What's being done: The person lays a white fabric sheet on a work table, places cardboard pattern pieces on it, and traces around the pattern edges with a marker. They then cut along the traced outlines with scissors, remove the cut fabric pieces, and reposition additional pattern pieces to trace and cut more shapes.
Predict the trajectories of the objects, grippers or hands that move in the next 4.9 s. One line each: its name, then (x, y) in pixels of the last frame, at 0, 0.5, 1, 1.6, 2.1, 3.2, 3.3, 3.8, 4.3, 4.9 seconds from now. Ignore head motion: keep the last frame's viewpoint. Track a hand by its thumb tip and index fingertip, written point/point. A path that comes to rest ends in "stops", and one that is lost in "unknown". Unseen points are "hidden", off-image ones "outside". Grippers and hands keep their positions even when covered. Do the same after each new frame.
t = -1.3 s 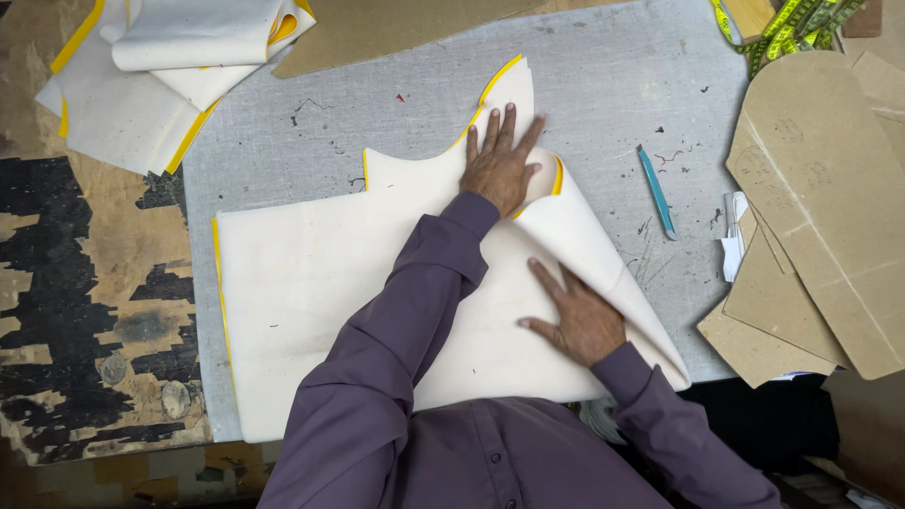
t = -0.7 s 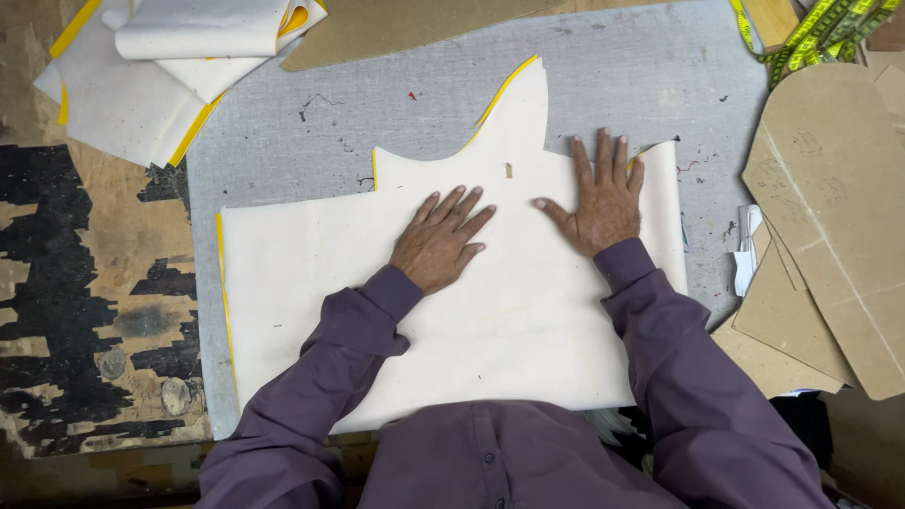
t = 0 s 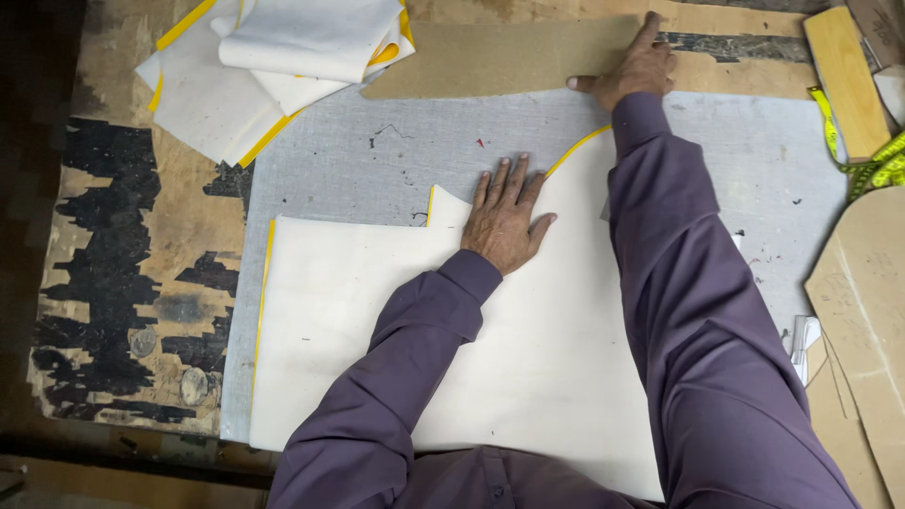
long curved cardboard pattern piece: (520, 57) (668, 126) (565, 304) (566, 293) (567, 281) (572, 291) (573, 291) stops
teal pen-shaped tool: hidden (600, 220) hidden hidden hidden (786, 333) stops
left hand: (553, 219)/(541, 173) (517, 284)/(510, 251) (414, 313)/(415, 275) (424, 310)/(428, 292) (425, 308)/(429, 290) (429, 305)/(433, 294) stops
right hand: (560, 75)/outside (792, 149)/(803, 105) (681, 339)/(720, 315) (657, 348)/(707, 321) (739, 342)/(745, 322) (653, 346)/(701, 315) (650, 347)/(701, 316) (649, 347)/(697, 319) (648, 347)/(697, 320) (657, 354)/(701, 325)

